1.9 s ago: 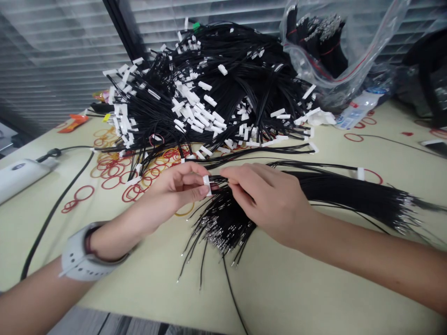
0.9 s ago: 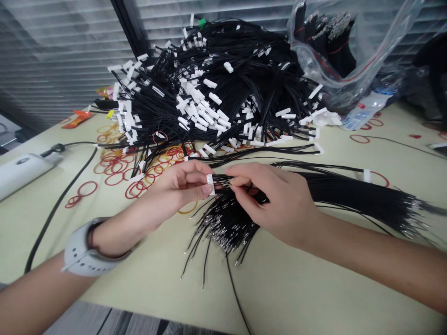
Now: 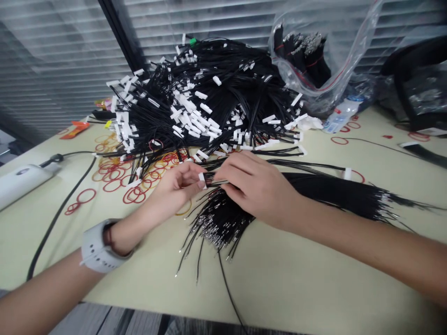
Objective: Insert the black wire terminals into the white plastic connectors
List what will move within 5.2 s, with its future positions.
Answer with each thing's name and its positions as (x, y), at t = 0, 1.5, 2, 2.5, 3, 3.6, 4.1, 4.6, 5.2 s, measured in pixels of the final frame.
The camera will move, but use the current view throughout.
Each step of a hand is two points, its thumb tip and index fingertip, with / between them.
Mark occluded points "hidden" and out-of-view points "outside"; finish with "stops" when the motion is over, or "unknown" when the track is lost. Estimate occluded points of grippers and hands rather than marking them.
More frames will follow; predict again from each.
small white plastic connector: (203, 181) (203, 183) (203, 184) (206, 188) (209, 191) (202, 181) (203, 183) stops
left hand: (212, 185)/(207, 177) (208, 187)/(206, 178) (208, 186)/(206, 178) (212, 191)/(210, 183) (216, 196)/(212, 187) (209, 186)/(207, 176) (209, 185)/(207, 175) (210, 187)/(209, 178) (211, 188)/(210, 179)
right hand: (226, 187)/(218, 189) (225, 184)/(232, 191) (226, 186)/(232, 193) (224, 187)/(228, 193) (222, 189)/(224, 195) (226, 175)/(225, 181) (229, 184)/(222, 188) stops

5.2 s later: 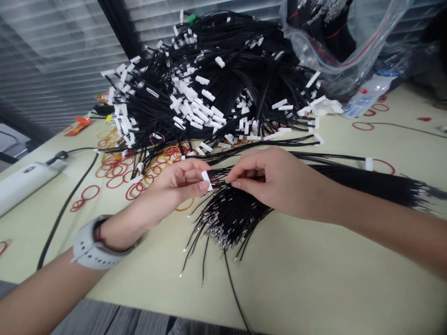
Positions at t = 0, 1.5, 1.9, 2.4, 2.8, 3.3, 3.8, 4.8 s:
small white plastic connector: (207, 181) (209, 185) (210, 186) (210, 187) (211, 189) stops
left hand: (214, 183)/(213, 173) (216, 190)/(215, 180) (217, 189)/(216, 179) (218, 190)/(217, 181) (218, 193)/(216, 184) (219, 192)/(216, 186) stops
right hand: (235, 180)/(227, 185) (231, 186)/(224, 184) (229, 185)/(220, 172) (229, 190)/(228, 182) (235, 192)/(234, 181) (230, 189)/(228, 178) stops

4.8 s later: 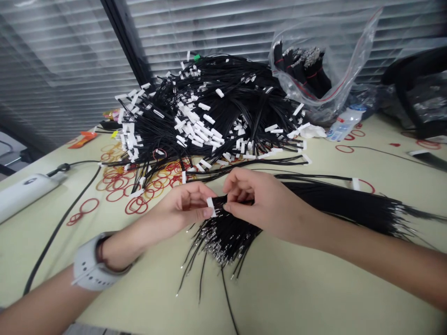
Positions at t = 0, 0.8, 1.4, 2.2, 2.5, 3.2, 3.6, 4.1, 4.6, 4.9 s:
left hand: (217, 210)/(216, 205) (217, 209)/(215, 203) (217, 215)/(218, 207) (219, 209)/(219, 201) (219, 212)/(220, 207) (217, 203)/(215, 194) (215, 200)/(214, 191) (216, 204)/(216, 194) (218, 212)/(218, 204) (220, 216)/(220, 208)
right hand: (230, 205)/(229, 198) (230, 203)/(227, 199) (230, 210)/(228, 213) (229, 207)/(229, 213) (227, 210)/(226, 220) (227, 205)/(224, 201) (231, 200)/(227, 202) (231, 205)/(221, 203) (229, 217)/(223, 220) (228, 221)/(223, 227)

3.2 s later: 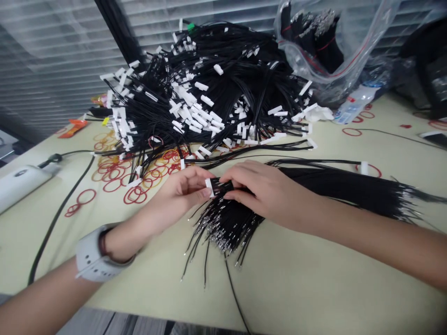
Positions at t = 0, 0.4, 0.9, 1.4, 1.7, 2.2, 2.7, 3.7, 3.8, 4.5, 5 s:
small white plastic connector: (209, 187) (208, 186) (210, 187) (214, 193) (216, 198) (209, 182) (206, 178) (201, 183) (200, 184) (205, 191) (208, 188)
black wire set with white end plug: (291, 161) (290, 161) (289, 161) (292, 161) (290, 160) (292, 158) (297, 145) (273, 174) (271, 173) (275, 174) (283, 171)
left hand: (218, 190)/(215, 181) (215, 188)/(214, 178) (217, 191)/(216, 181) (219, 200)/(219, 192) (221, 203)/(221, 196) (215, 190)/(215, 173) (209, 177)/(213, 170) (208, 182)/(208, 176) (207, 185)/(208, 177) (213, 192)/(215, 186) (214, 191)/(214, 179)
right hand: (227, 192)/(224, 188) (232, 187)/(228, 189) (232, 192)/(222, 191) (230, 204)/(224, 207) (230, 208)/(224, 214) (231, 183)/(224, 173) (245, 169)/(229, 166) (242, 204)/(235, 214) (233, 202)/(234, 211) (231, 185)/(238, 191) (230, 188)/(235, 199)

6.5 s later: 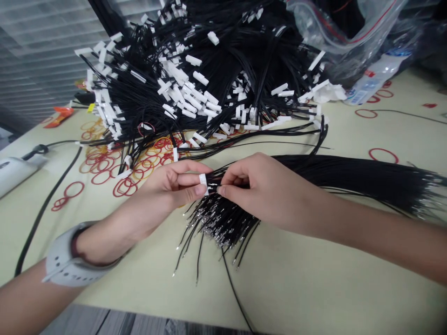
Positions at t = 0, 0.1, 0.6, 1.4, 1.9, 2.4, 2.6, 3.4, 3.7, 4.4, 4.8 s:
small white plastic connector: (203, 182) (204, 183) (205, 183) (204, 185) (202, 179) (204, 181) (205, 182) (204, 177) (203, 176) stops
left hand: (213, 189)/(212, 174) (211, 188)/(212, 174) (213, 189)/(211, 174) (214, 189)/(213, 174) (210, 183)/(208, 168) (211, 187)/(210, 172) (213, 188)/(210, 172) (210, 181)/(208, 170) (209, 179)/(208, 168) (205, 176)/(204, 165) (207, 178)/(207, 168)
right hand: (224, 190)/(228, 202) (225, 191)/(228, 203) (223, 187)/(228, 200) (220, 188)/(224, 200) (217, 184)/(222, 193) (218, 185)/(221, 194) (219, 189)/(223, 197) (219, 178)/(220, 189) (220, 176)/(220, 185) (227, 177)/(223, 184) (225, 177)/(222, 185)

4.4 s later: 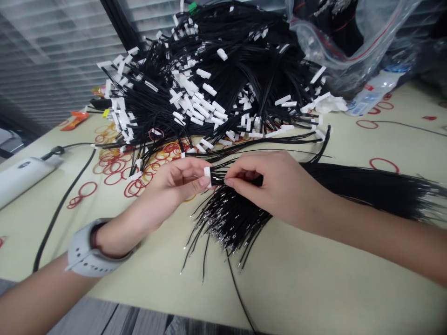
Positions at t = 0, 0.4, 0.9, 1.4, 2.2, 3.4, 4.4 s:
small white plastic connector: (207, 177) (209, 178) (212, 184) (212, 188) (211, 185) (204, 177) (206, 181)
black wire set with white end plug: (290, 166) (290, 165) (283, 166) (280, 164) (280, 164) (277, 165) (284, 166)
left hand: (213, 179)/(212, 169) (215, 181)/(215, 172) (218, 187)/(218, 179) (217, 190)/(216, 183) (217, 189)/(216, 182) (209, 179)/(206, 170) (215, 182)/(209, 174)
right hand: (233, 181)/(229, 187) (232, 181)/(229, 189) (230, 184)/(227, 192) (229, 187)/(225, 196) (231, 192)/(221, 192) (252, 200)/(246, 211) (235, 179)/(242, 193)

